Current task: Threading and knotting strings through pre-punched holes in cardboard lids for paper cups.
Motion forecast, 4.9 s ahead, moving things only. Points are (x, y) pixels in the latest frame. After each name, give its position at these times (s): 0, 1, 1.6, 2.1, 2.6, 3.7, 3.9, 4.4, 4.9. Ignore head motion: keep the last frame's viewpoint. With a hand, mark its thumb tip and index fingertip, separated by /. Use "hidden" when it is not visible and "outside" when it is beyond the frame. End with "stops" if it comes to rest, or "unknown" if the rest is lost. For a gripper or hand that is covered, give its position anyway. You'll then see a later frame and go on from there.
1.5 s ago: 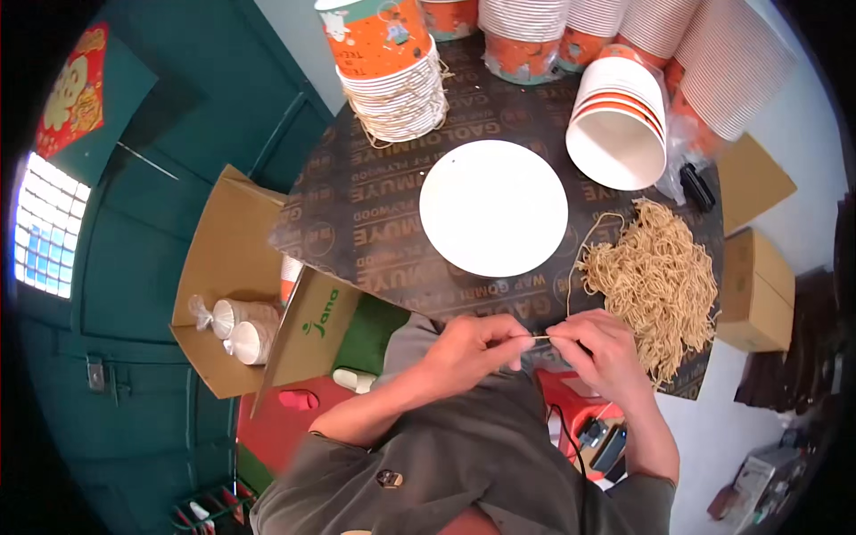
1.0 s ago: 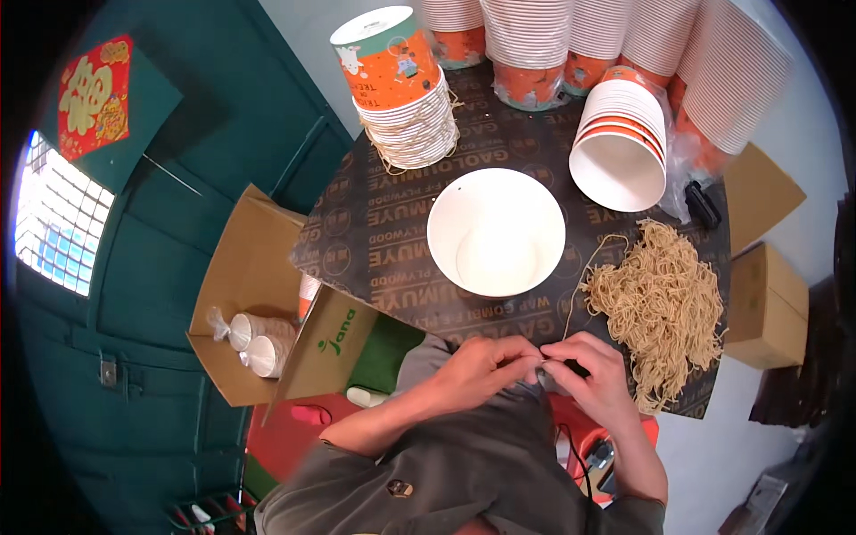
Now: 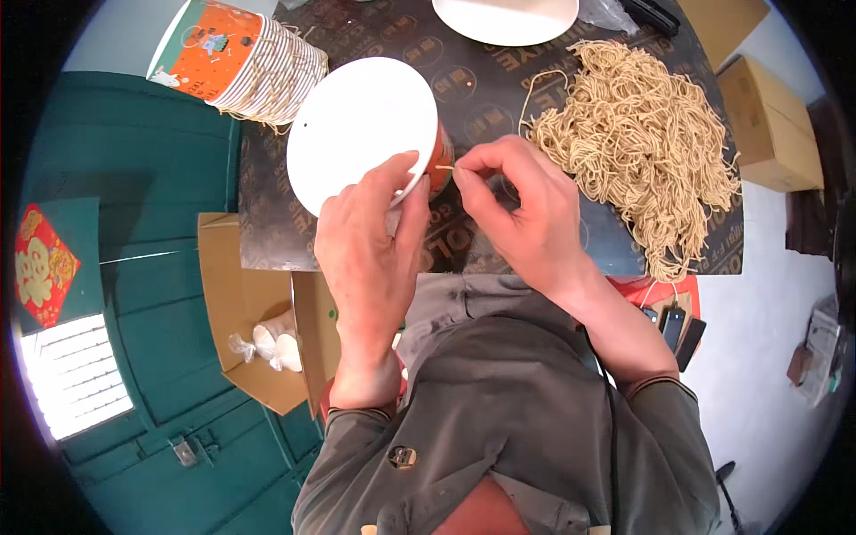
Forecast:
orange paper cup with white interior: (366, 138) (371, 139) (372, 138) (373, 137) (365, 155) (378, 155) (377, 163) (390, 157) (384, 156)
piece of tan twine: (523, 115) (521, 117) (521, 119) (521, 115) (519, 113) (536, 87) (536, 90) (511, 111) (482, 139)
right hand: (468, 176)/(473, 163) (463, 170)/(472, 162) (461, 175)/(465, 167) (455, 173)/(462, 161) (457, 174)/(461, 160) (464, 148)/(462, 129) (436, 149)/(438, 134) (437, 111)/(439, 107) (445, 93)/(434, 73)

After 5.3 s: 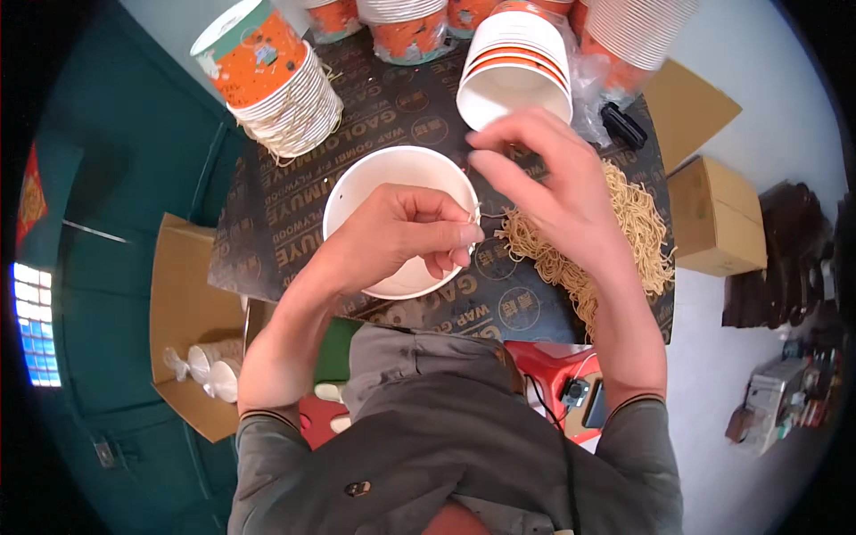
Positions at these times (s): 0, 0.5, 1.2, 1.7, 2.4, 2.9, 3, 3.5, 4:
orange paper cup with white interior: (401, 222) (402, 224) (391, 219) (386, 215) (382, 209) (382, 217) (386, 240) (387, 212) (392, 213)
piece of tan twine: (492, 215) (478, 217) (469, 212) (461, 215) (457, 205) (412, 175) (191, 129) (328, 247) (344, 255)
left hand: (475, 231)/(468, 244) (474, 229)/(478, 245) (461, 229)/(465, 220) (443, 228)/(448, 211) (441, 211)/(447, 202) (441, 225)/(446, 212) (448, 223)/(449, 200) (450, 221)/(452, 213) (451, 227)/(453, 220)
right hand: (486, 158)/(488, 142) (483, 226)/(489, 214) (476, 239)/(484, 225) (456, 233)/(461, 229) (472, 209)/(453, 194) (396, 134)/(351, 114) (267, 170)/(224, 162) (469, 207)/(456, 207) (468, 221)/(465, 225)

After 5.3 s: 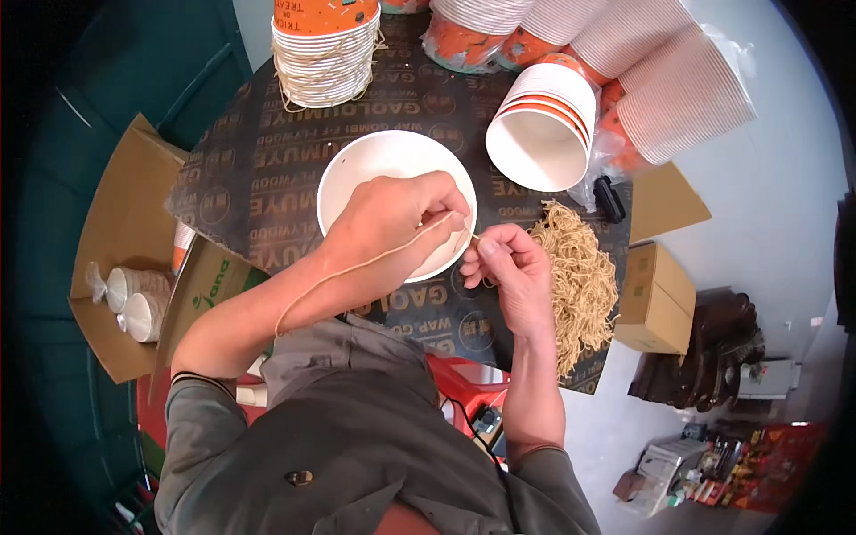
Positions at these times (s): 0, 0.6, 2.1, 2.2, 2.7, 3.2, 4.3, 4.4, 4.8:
piece of tan twine: (361, 265) (349, 248) (360, 248) (363, 245) (360, 247) (356, 258) (355, 251) (354, 248) (346, 244)
left hand: (452, 222)/(451, 217) (443, 206)/(436, 212) (479, 240)/(483, 232) (487, 238)/(492, 229) (488, 247)/(486, 221) (448, 257)/(447, 247) (461, 255)/(446, 255) stops
right hand: (483, 240)/(474, 243) (472, 257)/(468, 262) (468, 261)/(477, 259) (466, 266)/(475, 264) (460, 265)/(464, 262) (456, 262)/(464, 260) (458, 258)/(477, 251) stops

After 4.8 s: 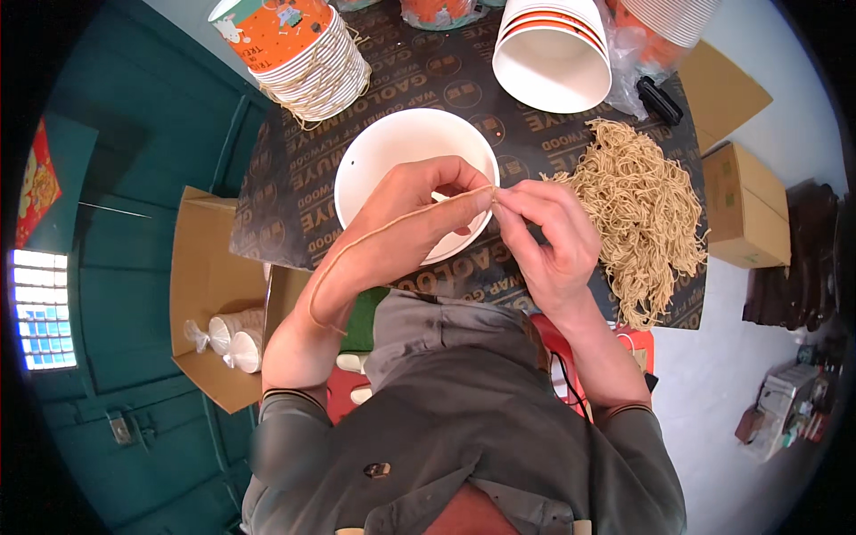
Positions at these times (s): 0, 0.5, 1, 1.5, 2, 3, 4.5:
piece of tan twine: (379, 229) (402, 260) (414, 270) (408, 265) (407, 265) (404, 262) (450, 279)
left hand: (492, 198)/(486, 207) (490, 208)/(481, 209) (491, 212)/(483, 206) (486, 215)/(481, 209) (493, 213)/(482, 211) (496, 215)/(486, 215) (482, 221)/(481, 206)

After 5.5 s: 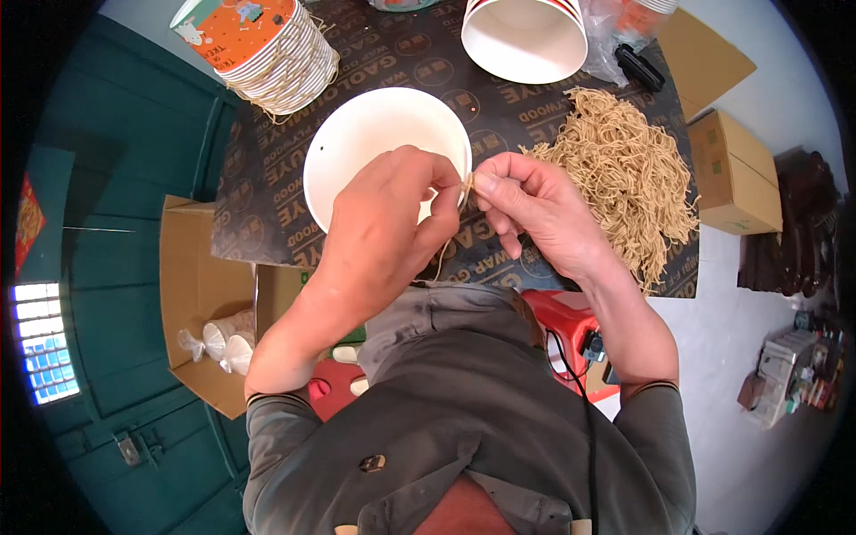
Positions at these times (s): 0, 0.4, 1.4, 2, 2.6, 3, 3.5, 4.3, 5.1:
orange paper cup with white interior: (388, 167) (383, 167) (372, 169) (379, 173) (378, 176) (377, 175) (376, 176) (396, 171) (373, 182)
piece of tan twine: (448, 239) (453, 234) (466, 219) (456, 232) (489, 202) (498, 199) (506, 203) (504, 204) (422, 144)
left hand: (444, 198)/(443, 181) (439, 195)/(431, 180) (436, 196)/(428, 180) (438, 200)/(434, 191) (448, 217)/(434, 205) (450, 219)/(440, 214) (456, 219)/(444, 209) (449, 219)/(433, 192) (434, 205)/(468, 195)
right hand: (477, 175)/(467, 191) (479, 179)/(470, 171) (494, 168)/(483, 165) (466, 196)/(464, 183) (495, 182)/(495, 178) (503, 175)/(507, 171) (507, 176)/(512, 167) (521, 142)/(512, 117) (443, 130)/(394, 108)

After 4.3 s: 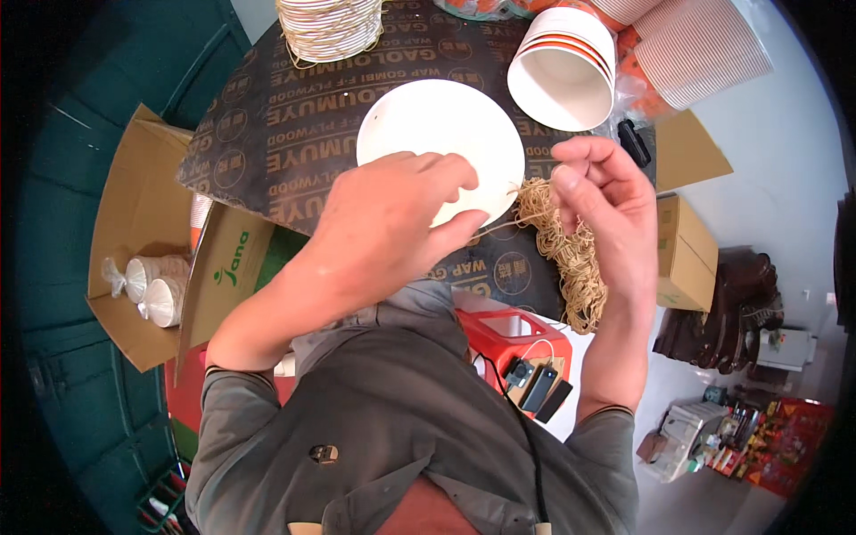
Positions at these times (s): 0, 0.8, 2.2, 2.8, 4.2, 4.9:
orange paper cup with white interior: (440, 156) (448, 157) (452, 158) (445, 132) stops
piece of tan twine: (522, 219) (502, 145) (441, 182) (432, 157) (507, 182) (480, 158)
left hand: (466, 217)/(461, 188) (492, 199)/(509, 202) (410, 144)/(415, 133) (408, 198)/(441, 203) (429, 235)/(437, 229) (464, 254)/(457, 248)
right hand: (558, 175)/(553, 152) (550, 145)/(483, 104) (538, 202)/(539, 183) (517, 210)/(526, 179) (512, 210)/(482, 202) (471, 260)/(475, 238)

